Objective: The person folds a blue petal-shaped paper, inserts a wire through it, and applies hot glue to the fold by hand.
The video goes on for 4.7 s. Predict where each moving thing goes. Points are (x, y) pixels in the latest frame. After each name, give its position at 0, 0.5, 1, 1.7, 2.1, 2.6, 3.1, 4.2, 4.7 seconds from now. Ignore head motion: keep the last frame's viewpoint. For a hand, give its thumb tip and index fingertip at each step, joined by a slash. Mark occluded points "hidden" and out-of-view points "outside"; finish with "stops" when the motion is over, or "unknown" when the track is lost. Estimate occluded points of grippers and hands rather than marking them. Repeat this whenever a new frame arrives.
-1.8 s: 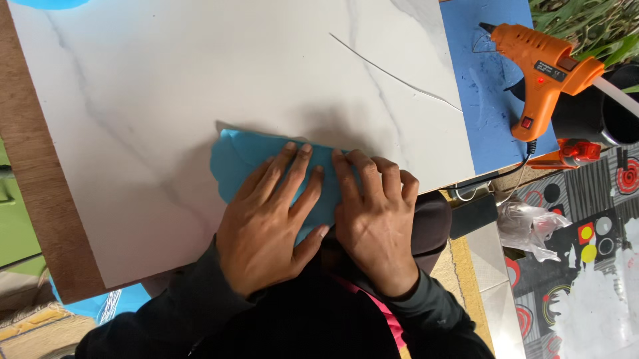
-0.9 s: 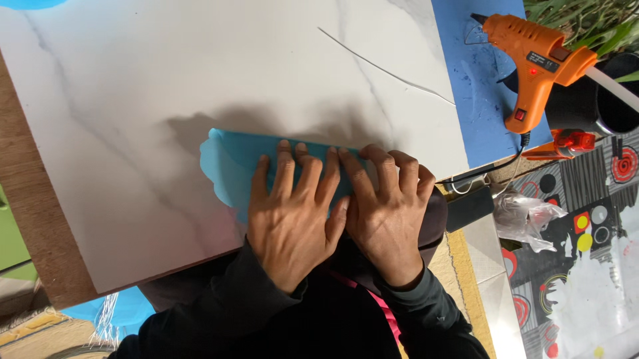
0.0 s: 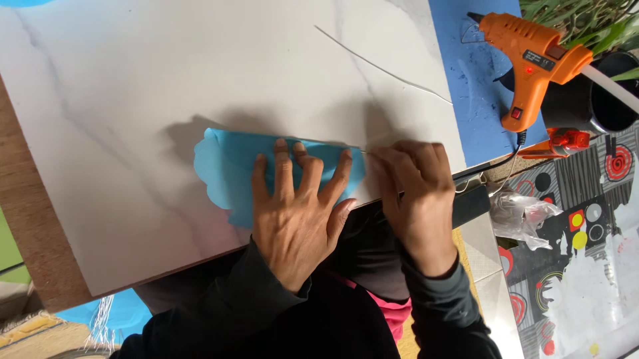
blue petal-shaped paper: (272, 170) (271, 172) (252, 170) (255, 175) (270, 139) (239, 115) (220, 136) (258, 145) (247, 161)
thin wire stem: (363, 152) (364, 150) hidden hidden hidden (311, 205) hidden (172, 216) (171, 219)
left hand: (354, 196)/(345, 152) (358, 198)/(348, 154) (339, 221)/(308, 161) (360, 219)/(306, 148) (305, 195)/(306, 143) (301, 194)/(284, 143) (271, 253)/(255, 207) (320, 247)/(271, 191) (316, 250)/(277, 191)
right hand: (381, 156)/(377, 148) (377, 145)/(382, 149) (366, 176)/(348, 155) (370, 184)/(348, 159) (375, 218)/(367, 202) (342, 164)/(331, 159) (288, 81)/(287, 60) (341, 150)/(347, 129) (342, 178)/(329, 177)

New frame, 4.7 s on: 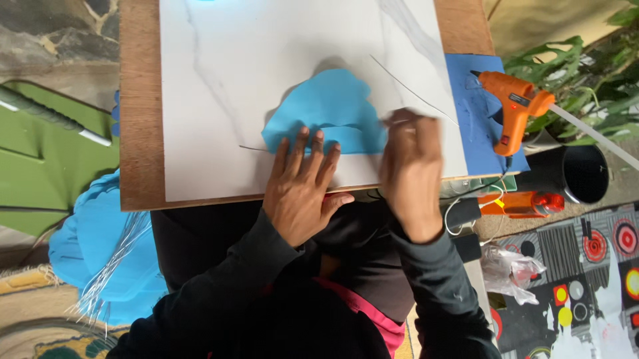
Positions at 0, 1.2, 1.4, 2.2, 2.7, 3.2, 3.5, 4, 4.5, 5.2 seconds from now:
blue petal-shaped paper: (326, 114) (322, 111) (316, 112) (313, 114) stops
left hand: (357, 197)/(337, 145) (299, 182)/(295, 152) (297, 190)/(284, 150) (260, 168)/(264, 147) (247, 164)/(259, 155) (245, 166)/(254, 159) (249, 169)/(256, 155) (247, 173)/(252, 162) (268, 165)/(277, 143) (253, 147)/(272, 100)
right hand: (392, 134)/(383, 132) (346, 169)/(311, 156) (346, 156)/(319, 137) (317, 166)/(279, 149) (316, 165)/(276, 149) (312, 165)/(272, 151) (311, 166)/(269, 150) (347, 143)/(327, 136) (311, 151)/(303, 132) (296, 155)/(279, 147)

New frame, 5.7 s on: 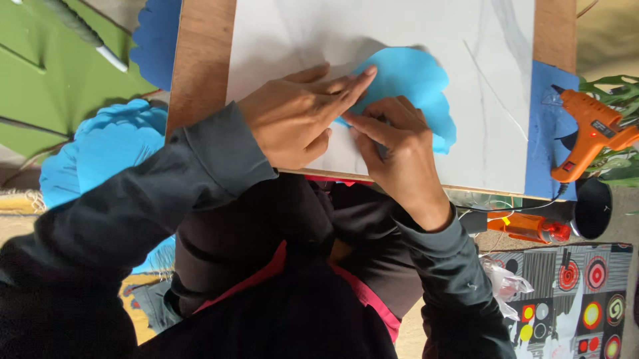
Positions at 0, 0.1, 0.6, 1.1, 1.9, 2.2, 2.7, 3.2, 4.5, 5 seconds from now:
blue petal-shaped paper: (401, 88) (403, 89) (397, 89) (388, 87) (376, 84) (375, 85) (381, 89) (381, 88) (390, 94) (390, 92)
left hand: (324, 124)/(371, 73) (323, 123)/(368, 69) (323, 122)/(363, 68) (307, 123)/(333, 106) (310, 134)/(338, 94) (313, 134)/(339, 93) (305, 136)/(338, 98) stops
right hand: (358, 124)/(342, 112) (359, 125)/(342, 116) (358, 126)/(336, 117) (347, 125)/(344, 117) (340, 121)/(332, 119) (338, 117)/(333, 123) (341, 126)/(345, 107) (341, 122)/(333, 122) (374, 141)/(348, 133) (346, 131)/(335, 125)

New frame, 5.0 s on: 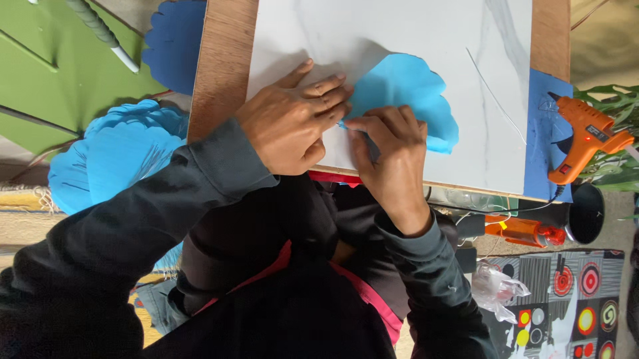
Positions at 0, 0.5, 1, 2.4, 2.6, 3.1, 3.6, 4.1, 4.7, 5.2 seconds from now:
blue petal-shaped paper: (401, 96) (399, 96) (403, 102) (412, 104) (410, 103) (411, 108) (407, 113) (412, 116) (416, 119) (403, 118)
thin wire stem: (337, 124) (335, 124) (333, 124) hidden hidden hidden (324, 116) (339, 120) (345, 124) (350, 112)
left hand: (320, 139)/(348, 103) (319, 139)/(348, 101) (322, 110)/(335, 98) (372, 158)/(387, 138) (362, 146)/(380, 137) (373, 162)/(385, 143) (380, 180)/(392, 139) (393, 177)/(392, 135) (426, 205)/(415, 146) (422, 220)/(421, 154)
right hand: (359, 132)/(349, 125) (355, 127)/(346, 127) (391, 149)/(371, 134) (404, 147)/(399, 140) (404, 149)/(400, 143) (406, 153)/(394, 150) (427, 167)/(429, 147) (429, 175)/(419, 153) (438, 205)/(428, 174) (425, 135)/(405, 113)

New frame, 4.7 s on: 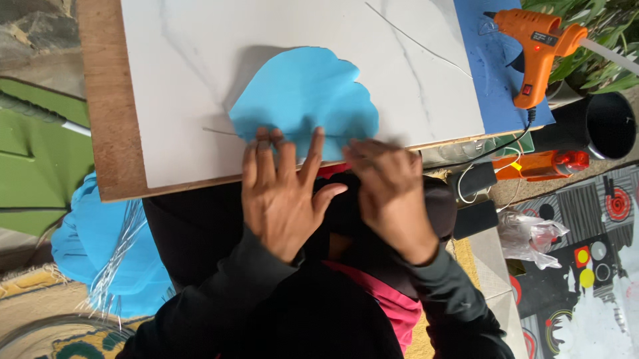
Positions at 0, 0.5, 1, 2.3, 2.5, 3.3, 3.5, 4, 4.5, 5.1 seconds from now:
blue petal-shaped paper: (304, 102) (289, 106) (301, 100) (292, 106) (302, 106) stops
thin wire stem: (228, 133) (229, 119) (237, 85) (239, 44) (242, 44) (248, 46) stops
left hand: (347, 185)/(317, 129) (347, 202)/(322, 135) (328, 181)/(307, 122) (286, 145)/(279, 103) (286, 145)/(279, 104) (286, 149)/(292, 131) (284, 150)/(293, 134) (304, 157)/(303, 117) (304, 173)/(301, 141) (300, 190)/(309, 152)
right hand: (370, 179)/(343, 152) (326, 113)/(289, 100) (322, 110)/(306, 73) (298, 119)/(287, 75) (323, 111)/(325, 62) (330, 112)/(331, 64) stops

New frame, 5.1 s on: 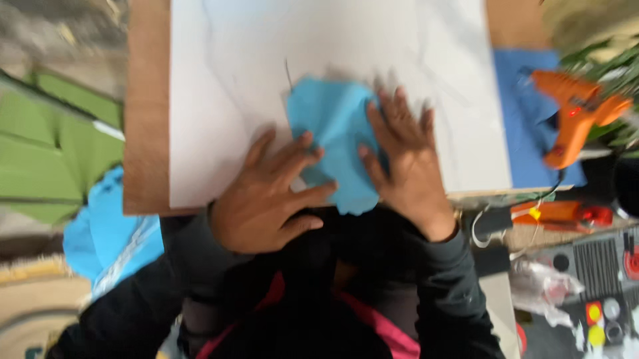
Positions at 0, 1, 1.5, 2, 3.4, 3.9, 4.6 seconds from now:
blue petal-shaped paper: (334, 140) (331, 126) (336, 124) (344, 132) (355, 135) stops
thin wire stem: (289, 76) (285, 75) (276, 71) (278, 74) stops
left hand: (319, 224)/(334, 189) (319, 156)/(312, 134) (312, 147)/(318, 110) (310, 152)/(318, 114) (319, 145)/(326, 122) (331, 164)/(328, 122) (328, 145)/(313, 101)
right hand: (362, 148)/(369, 103) (339, 151)/(324, 118) (341, 151)/(350, 105) (349, 164)/(381, 117) (351, 208)/(350, 190) (359, 207)/(353, 199) (351, 207)/(339, 189)

